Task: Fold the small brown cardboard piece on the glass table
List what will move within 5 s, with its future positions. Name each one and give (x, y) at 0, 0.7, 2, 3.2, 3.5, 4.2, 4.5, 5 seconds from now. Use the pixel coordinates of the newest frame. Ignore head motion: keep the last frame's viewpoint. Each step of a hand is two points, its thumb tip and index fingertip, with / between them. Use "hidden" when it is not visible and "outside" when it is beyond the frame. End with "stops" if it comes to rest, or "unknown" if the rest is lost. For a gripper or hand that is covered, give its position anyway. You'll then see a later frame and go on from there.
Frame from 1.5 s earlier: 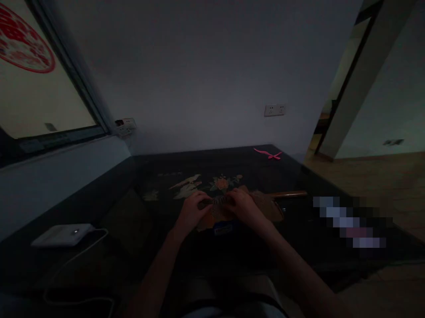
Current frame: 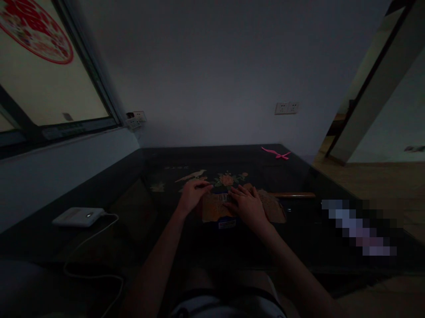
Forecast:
small metal nail: (211, 185) (165, 198) hidden hidden hidden hidden hidden hidden
small metal nail: hidden hidden hidden (219, 181) (187, 179) (168, 202) (166, 198) (165, 198)
left hand: (213, 186)/(212, 186) (167, 198)/(167, 198) (217, 196)/(217, 190) (221, 184)/(221, 185) (189, 179)/(189, 179) (167, 205)/(172, 203) (162, 207)/(169, 203) (161, 202)/(165, 200)

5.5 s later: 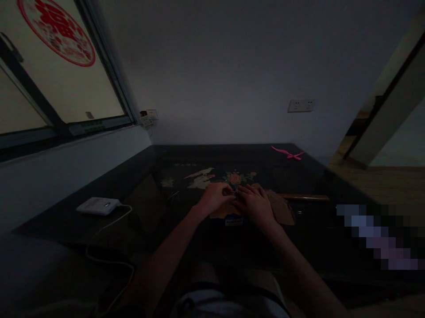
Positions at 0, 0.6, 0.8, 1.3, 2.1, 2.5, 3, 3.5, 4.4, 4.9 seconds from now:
small metal nail: hidden (233, 190) (217, 176) (164, 191) hidden hidden hidden hidden hidden hidden
small metal nail: hidden hidden hidden hidden hidden hidden (237, 187) (169, 182) (167, 191) hidden
left hand: (235, 198)/(234, 195) (235, 192)/(236, 193) (220, 176)/(220, 176) (164, 192)/(163, 193) (167, 188)/(168, 187) (239, 195)/(239, 193) (238, 188)/(239, 190) (170, 181)/(169, 181) (167, 192)/(167, 191) (219, 208)/(219, 185)

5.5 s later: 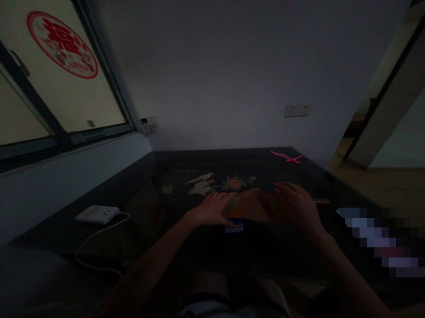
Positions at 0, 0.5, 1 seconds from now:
small blue cardboard box with brown flaps: (234, 214) (208, 187) (184, 179)
left hand: (234, 228)/(236, 195) (209, 190)/(204, 178) (187, 177)/(180, 170)
right hand: (278, 191)/(274, 186) (307, 207)/(296, 197) (311, 201)/(305, 201)

